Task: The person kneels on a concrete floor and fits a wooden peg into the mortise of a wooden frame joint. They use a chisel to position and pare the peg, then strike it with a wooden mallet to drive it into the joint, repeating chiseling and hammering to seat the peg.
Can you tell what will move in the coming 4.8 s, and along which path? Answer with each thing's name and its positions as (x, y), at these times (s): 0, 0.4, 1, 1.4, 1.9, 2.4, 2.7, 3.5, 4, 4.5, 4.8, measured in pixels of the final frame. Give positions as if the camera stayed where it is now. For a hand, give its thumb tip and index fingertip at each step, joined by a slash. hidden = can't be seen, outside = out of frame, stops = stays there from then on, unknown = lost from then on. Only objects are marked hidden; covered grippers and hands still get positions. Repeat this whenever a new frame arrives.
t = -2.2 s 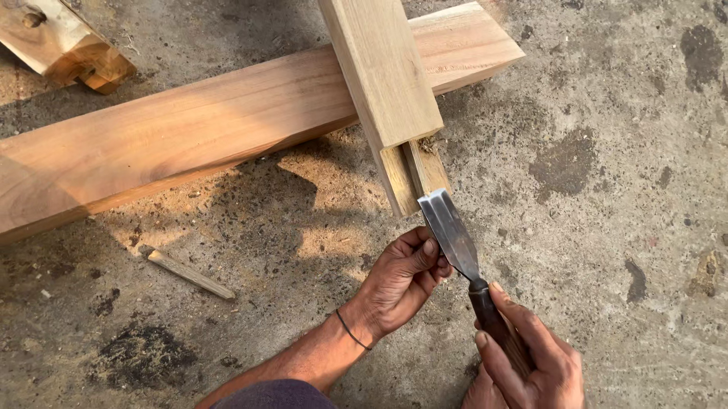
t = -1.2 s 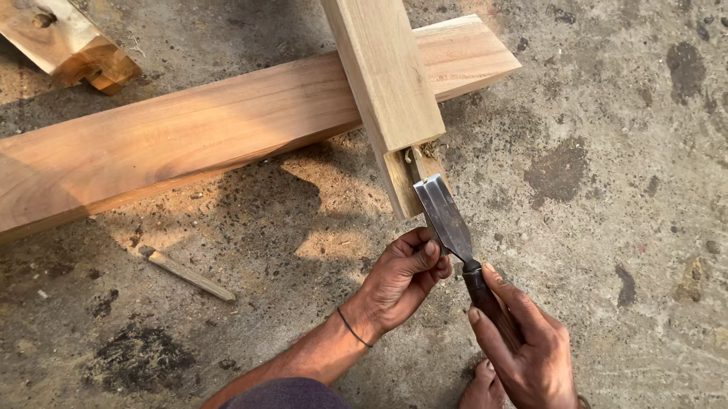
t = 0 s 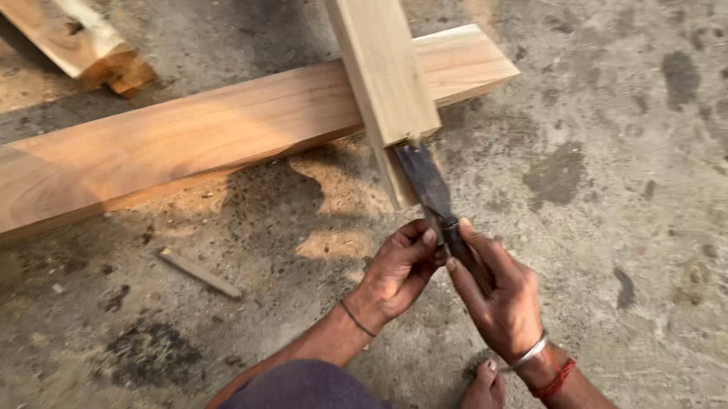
wide chisel with dark wooden handle: (447, 218) (453, 215) (463, 244) (463, 247) (460, 243) (446, 207) (491, 235) (470, 281) (461, 236) (463, 247) (469, 265)
pared wooden peg: (424, 201) (423, 195) (422, 191) (421, 189) (421, 190) (421, 192) (421, 184) stops
left hand: (430, 234)/(439, 228) (426, 234)/(435, 228) (425, 231)/(440, 229) (423, 231)/(436, 229) (424, 229)/(438, 225) (424, 226)/(439, 216) (420, 225)/(438, 215) (415, 226)/(424, 235) stops
right hand: (460, 277)/(472, 237) (474, 265)/(478, 223) (469, 296)/(484, 258) (473, 306)/(486, 268) (459, 269)/(473, 228) (461, 256)/(471, 218) (498, 281)/(508, 241) (475, 327)/(490, 286) (468, 294)/(482, 257) (472, 302)/(486, 260) (480, 323)/(494, 281)

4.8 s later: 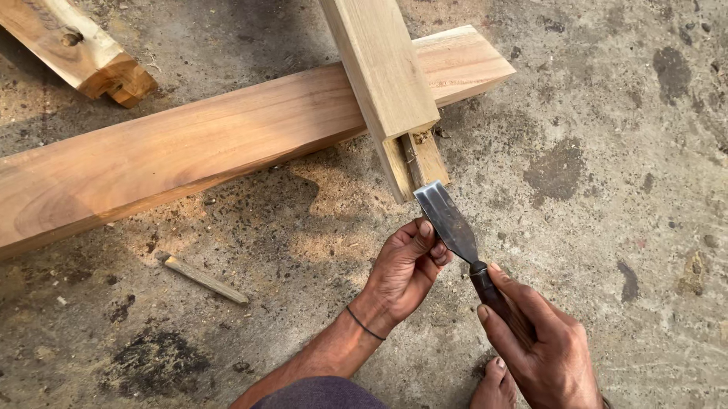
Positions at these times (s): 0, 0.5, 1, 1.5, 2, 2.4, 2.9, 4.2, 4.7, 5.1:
wide chisel with dark wooden handle: (475, 262) (479, 267) (463, 227) (458, 225) (457, 217) (452, 207) (466, 236) (454, 229) (458, 227) (446, 200)
left hand: (425, 227)/(434, 231) (425, 224)/(434, 230) (424, 219)/(433, 228) (422, 216)/(433, 221) (421, 215)/(432, 220) (421, 216)/(434, 219) (425, 214)/(435, 221) (418, 215)/(430, 222) (420, 212)/(433, 221) (418, 209)/(434, 215)
right hand: (489, 319)/(501, 278) (488, 304)/(500, 265) (472, 281)/(483, 243) (466, 274)/(477, 235) (473, 270)/(483, 235) (461, 258)/(471, 221) (471, 274)/(482, 237) (458, 268)/(470, 231) (458, 260)/(469, 220) (454, 253)/(464, 213)

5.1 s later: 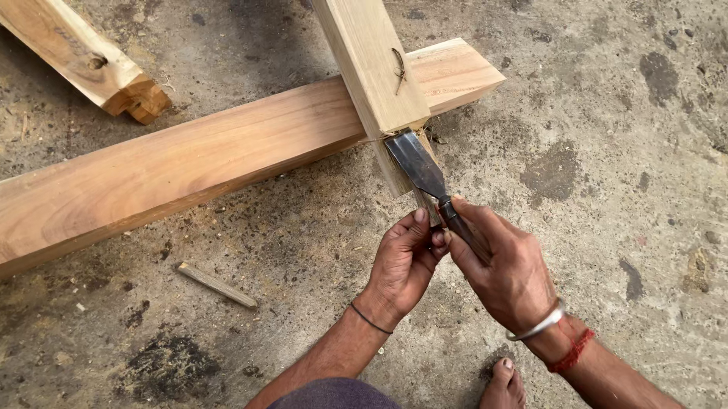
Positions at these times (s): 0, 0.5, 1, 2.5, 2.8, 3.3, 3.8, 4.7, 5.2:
wide chisel with dark wooden handle: (444, 199) (451, 236) (464, 251) (445, 205) (447, 204) (461, 251) (454, 236) (440, 195) (454, 228)
right hand: (453, 249)/(462, 211) (459, 278)/(467, 239) (478, 306)/(485, 269) (455, 258)/(462, 221) (453, 242)/(460, 208) (475, 300)/(483, 265) (463, 280)/(472, 244) (455, 240)/(462, 207) (468, 278)/(473, 242)

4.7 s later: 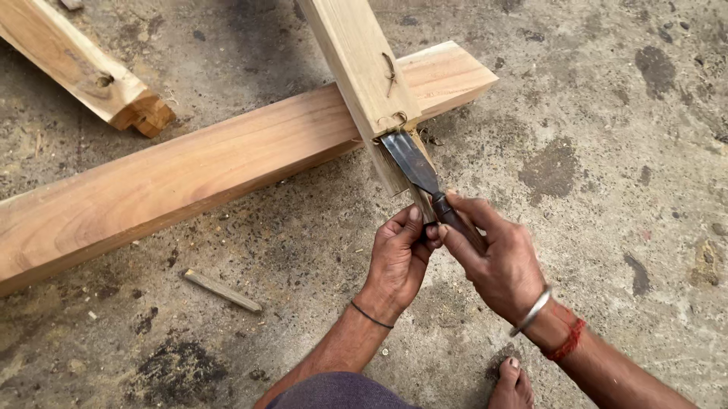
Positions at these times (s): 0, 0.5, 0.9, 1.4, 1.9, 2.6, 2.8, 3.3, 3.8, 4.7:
wide chisel with dark wooden handle: (437, 194) (451, 226) (447, 211) (448, 226) (490, 207) (457, 228) (459, 235) (446, 217) (446, 192) (462, 239)
right hand: (452, 238)/(459, 206) (467, 275)/(472, 239) (459, 258)/(463, 224) (450, 251)/(456, 216) (496, 252)/(503, 219) (467, 269)/(472, 233) (465, 273)/(471, 236) (454, 242)/(460, 213) (468, 229)/(472, 197) (474, 272)/(478, 238)

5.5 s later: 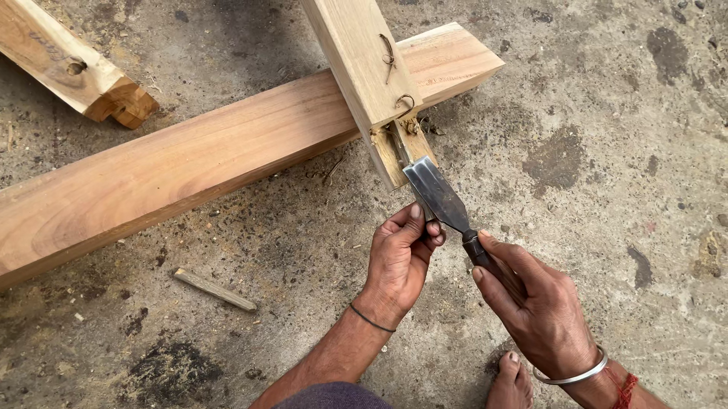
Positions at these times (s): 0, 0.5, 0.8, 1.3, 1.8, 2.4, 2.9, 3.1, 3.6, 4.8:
wide chisel with dark wooden handle: (468, 232) (459, 238) (454, 215) (451, 213) (486, 195) (442, 183) (450, 208) (445, 196) (445, 188) (459, 201)
left hand: (417, 208)/(430, 209) (418, 205)/(431, 206) (418, 204)/(431, 206) (414, 202)/(426, 204) (411, 202)/(430, 196) (414, 201)/(430, 202) (413, 201)/(430, 206) (414, 199)/(431, 200) (412, 198)/(430, 198) (387, 203)/(407, 200)
right hand: (480, 285)/(486, 248) (464, 266)/(470, 228) (463, 258)/(469, 222) (456, 241)/(462, 207) (490, 236)/(495, 202) (458, 233)/(464, 201) (462, 249)/(466, 215) (457, 238)/(461, 203) (452, 222)/(455, 189) (479, 240)/(479, 207)

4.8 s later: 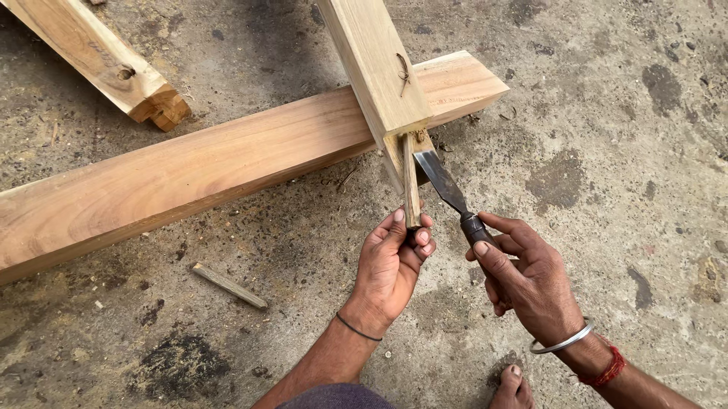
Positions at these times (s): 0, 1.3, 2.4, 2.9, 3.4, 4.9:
wide chisel with dark wooden handle: (465, 212) (459, 129) (488, 149) (487, 154) (474, 155) (490, 237)
pared wooden peg: (411, 182) (111, 7) (112, 62) (102, 52) (249, 33) (414, 172)
left hand: (397, 211)/(417, 209) outside (122, 45)/(115, 44) (92, 19)/(89, 22) (207, 24)/(210, 12) (433, 212)/(427, 199)
right hand: (484, 249)/(485, 219) (475, 73)/(475, 102) (516, 127)/(504, 131) (540, 126)/(527, 136) (533, 148)/(513, 152) (511, 284)/(510, 237)

